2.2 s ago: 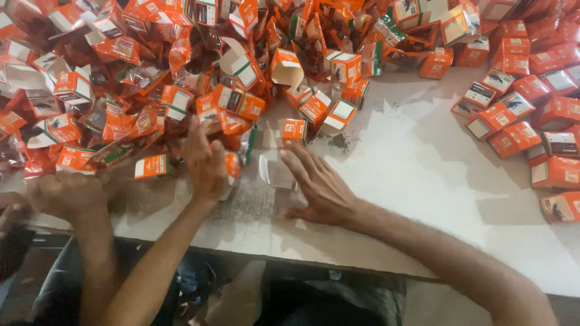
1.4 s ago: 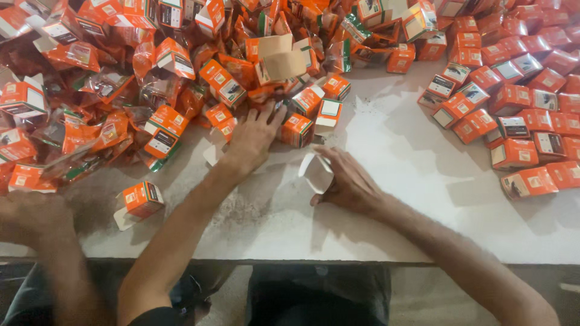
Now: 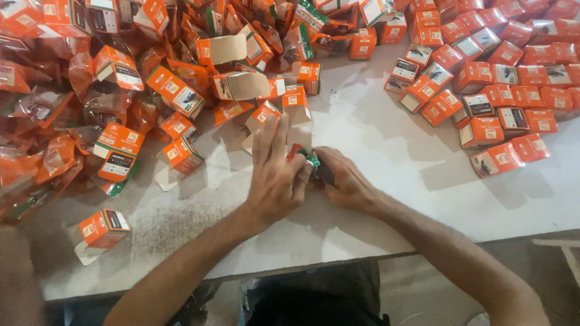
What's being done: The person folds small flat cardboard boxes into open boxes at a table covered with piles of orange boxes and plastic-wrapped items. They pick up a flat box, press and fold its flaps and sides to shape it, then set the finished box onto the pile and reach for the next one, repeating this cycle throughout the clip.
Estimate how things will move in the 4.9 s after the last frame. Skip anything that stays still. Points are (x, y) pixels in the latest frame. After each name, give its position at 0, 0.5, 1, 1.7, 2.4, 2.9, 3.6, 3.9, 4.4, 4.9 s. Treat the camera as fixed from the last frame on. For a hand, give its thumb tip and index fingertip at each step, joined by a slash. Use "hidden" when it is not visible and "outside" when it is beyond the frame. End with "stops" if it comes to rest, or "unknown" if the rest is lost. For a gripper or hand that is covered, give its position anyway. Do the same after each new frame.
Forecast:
orange cardboard box: (314, 168) (306, 166) (298, 159) (308, 170) (350, 118) (379, 86) stops
orange cardboard box: (263, 120) (263, 120) (263, 120) (263, 120) (269, 118) (310, 156) (306, 171) (314, 175) (303, 167) (309, 160)
orange cardboard box: (236, 86) (236, 86) (236, 86) (236, 86) (236, 86) (236, 86) (238, 106) (237, 115) stops
orange plastic-wrapped item: (232, 110) (232, 110) (232, 110) (232, 110) (232, 110) (232, 110) (253, 148) (305, 172) (298, 165) (307, 159)
left hand: (308, 169)/(301, 164) (303, 164)/(289, 144) (296, 167)/(296, 155) (305, 185)/(308, 165) (286, 152)/(270, 120) (281, 148)/(287, 134) (261, 150)/(257, 129) (306, 186)/(311, 172) (303, 181)/(305, 163) (317, 184)/(308, 165)
right hand: (316, 184)/(308, 154) (315, 185)/(306, 153) (315, 183)/(307, 148) (318, 182)/(327, 156) (333, 151)/(347, 118) (307, 173)/(313, 136) (307, 191)/(303, 161) (310, 190)/(306, 165) (306, 187)/(307, 150) (313, 183)/(309, 148)

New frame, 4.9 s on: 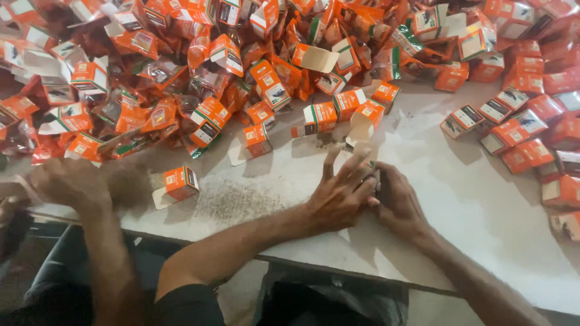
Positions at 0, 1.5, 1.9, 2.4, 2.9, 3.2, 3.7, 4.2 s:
orange cardboard box: (370, 177) (351, 180) (361, 186) (364, 190) (453, 139) stops
orange cardboard box: (366, 118) (366, 118) (366, 118) (366, 118) (377, 115) (398, 172) (382, 172) (384, 180)
orange plastic-wrapped item: hidden hidden hidden hidden hidden (286, 80) (282, 73) (367, 162)
left hand: (373, 201)/(370, 180) (354, 180)/(358, 176) (353, 200)/(358, 179) (350, 206)/(349, 196) (379, 143)/(365, 122) (364, 180)/(372, 171) (287, 97)/(278, 60) (357, 176)/(350, 166)
right hand: (367, 199)/(373, 165) (354, 202)/(357, 183) (365, 205)/(375, 180) (361, 207)/(371, 176) (379, 177)/(414, 139) (384, 179)/(402, 142) (370, 185)/(385, 155) (359, 196)/(370, 173)

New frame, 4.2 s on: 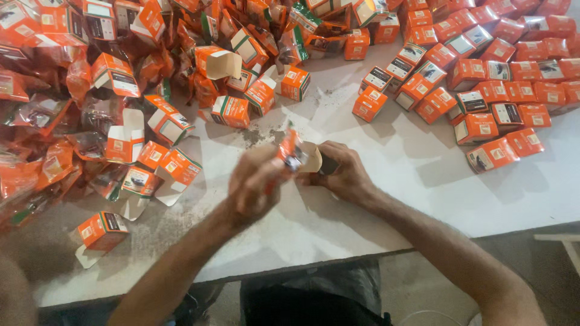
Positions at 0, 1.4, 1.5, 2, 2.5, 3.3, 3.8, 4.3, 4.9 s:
orange cardboard box: (375, 81) (375, 81) (375, 81) (375, 81) (375, 81) (375, 81) (385, 71) (413, 61) (413, 61)
orange cardboard box: (369, 103) (369, 103) (369, 103) (369, 103) (369, 103) (369, 103) (355, 103) (388, 94) (388, 94)
orange cardboard box: (316, 161) (304, 157) (301, 157) (301, 160) (307, 163) (308, 163) (360, 125) (414, 86) (414, 86)
orange cardboard box: (231, 110) (231, 110) (231, 110) (231, 110) (231, 110) (231, 110) (231, 110) (264, 133) (298, 151)
orange plastic-wrapped item: (288, 152) (302, 153) (300, 153) hidden hidden hidden hidden hidden hidden
left hand: (287, 167)/(273, 160) (301, 154)/(297, 146) (299, 160)/(302, 145) (296, 155)/(298, 148) (297, 179)/(305, 160) (298, 181)/(300, 174) (292, 161)/(287, 142) (279, 148)/(267, 117) (221, 120)/(208, 85)
right hand: (302, 183)/(306, 156) (308, 180)/(307, 152) (309, 181)/(303, 151) (307, 179)/(305, 163) (317, 178)/(321, 153) (311, 182)/(313, 147) (347, 117)/(368, 87) (312, 152)/(315, 111) (298, 173)/(300, 140)

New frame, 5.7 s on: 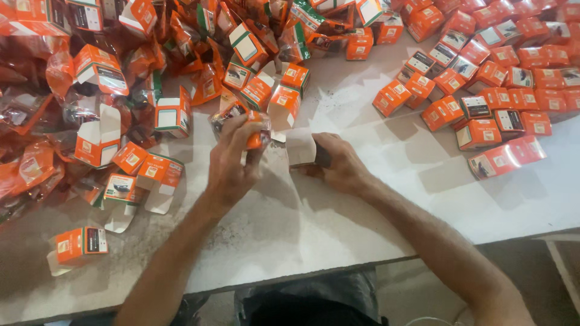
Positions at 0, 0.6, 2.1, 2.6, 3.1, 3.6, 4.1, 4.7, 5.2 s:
orange cardboard box: (306, 152) (310, 153) (299, 157) (293, 154) (293, 155) (307, 157) (309, 149) (355, 81) (355, 81)
orange cardboard box: (284, 107) (284, 107) (284, 107) (284, 107) (284, 107) (284, 107) (284, 107) (321, 151) (309, 157)
orange plastic-wrapped item: (256, 132) (303, 153) (294, 159) hidden hidden hidden hidden hidden hidden
orange plastic-wrapped item: (227, 118) (227, 118) (227, 118) (227, 118) (227, 118) (227, 118) (227, 118) (227, 118) (247, 113)
left hand: (264, 141)/(259, 124) (304, 169)/(305, 142) (296, 176)/(292, 139) (295, 159)/(291, 145) (291, 154)/(295, 145) (294, 166)/(297, 157) (303, 169)/(295, 156) (279, 147)/(286, 138) (251, 127)/(245, 102)
right hand: (302, 171)/(303, 140) (302, 174)/(303, 146) (307, 176)/(307, 139) (303, 176)/(301, 146) (302, 176)/(305, 162) (305, 174)/(315, 146) (310, 158)/(321, 120) (319, 156)/(315, 125) (310, 175)/(306, 145)

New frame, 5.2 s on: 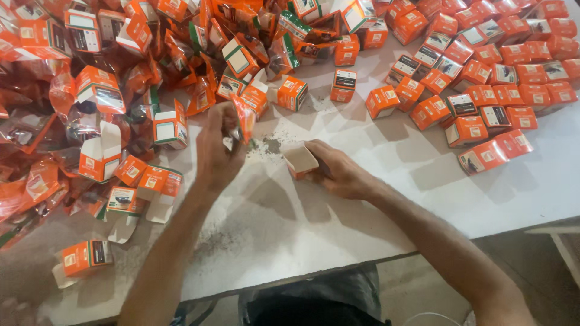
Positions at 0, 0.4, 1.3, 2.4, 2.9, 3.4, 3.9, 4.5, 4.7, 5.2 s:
orange cardboard box: (382, 101) (382, 101) (382, 101) (382, 101) (382, 101) (386, 98) (398, 106) stops
orange cardboard box: (343, 86) (343, 86) (343, 86) (343, 86) (343, 86) (345, 80) (405, 43) stops
orange cardboard box: (303, 161) (309, 163) (304, 162) (297, 161) (309, 162) (338, 108) (385, 87) stops
orange cardboard box: (292, 93) (292, 93) (292, 93) (292, 93) (292, 93) (292, 93) (337, 107) (303, 153) (301, 161) (308, 164)
orange plastic-wrapped item: (240, 122) (304, 166) (295, 156) hidden hidden hidden hidden hidden hidden hidden
orange plastic-wrapped item: (201, 94) (201, 94) (201, 94) (201, 94) (201, 94) (201, 94) (201, 94) (211, 116) (221, 139) (298, 164)
left hand: (245, 135)/(238, 112) (294, 171)/(297, 152) (293, 156)/(288, 141) (294, 157)/(294, 143) (298, 173)/(297, 164) (291, 156)/(289, 137) (321, 135)/(332, 110) (230, 137)/(211, 99) (237, 153)/(220, 127) (299, 172)/(296, 152)
right hand: (306, 179)/(300, 150) (304, 178)/(300, 151) (302, 178)/(299, 147) (302, 178)/(304, 157) (308, 175)/(315, 148) (336, 119)/(338, 90) (328, 126)/(329, 99) (304, 169)/(298, 137) (303, 177)/(299, 152) (307, 178)/(299, 156)

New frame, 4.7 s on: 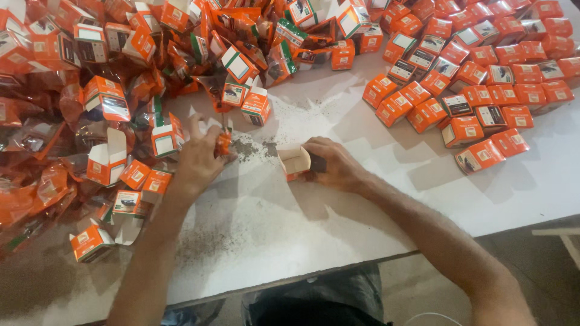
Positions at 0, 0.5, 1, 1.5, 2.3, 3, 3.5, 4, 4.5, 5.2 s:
orange cardboard box: (298, 163) (306, 166) (295, 164) (288, 161) (290, 160) (296, 163) (375, 57) stops
orange cardboard box: (256, 108) (256, 108) (256, 108) (256, 108) (256, 108) (256, 108) (277, 115) (304, 144) (299, 159) (307, 164)
orange plastic-wrapped item: (222, 143) (296, 166) (288, 164) hidden hidden hidden hidden hidden hidden hidden
orange plastic-wrapped item: (212, 90) (212, 90) (212, 90) (212, 90) (212, 90) (212, 90) (212, 90) (214, 85) (252, 152) (301, 165)
left hand: (238, 156)/(221, 132) (298, 174)/(294, 154) (289, 162)/(278, 141) (288, 159)/(283, 154) (283, 162)/(284, 147) (296, 182)/(292, 170) (282, 130)/(268, 112) (238, 114)/(215, 75) (254, 158)/(249, 142) (296, 160)/(299, 148)
right hand: (302, 179)/(298, 154) (307, 180)/(298, 159) (301, 182)/(294, 155) (304, 177)/(298, 145) (302, 178)/(298, 159) (300, 179)/(300, 146) (303, 153)/(312, 117) (301, 158)/(305, 127) (304, 178)/(299, 158) (299, 182)/(295, 155)

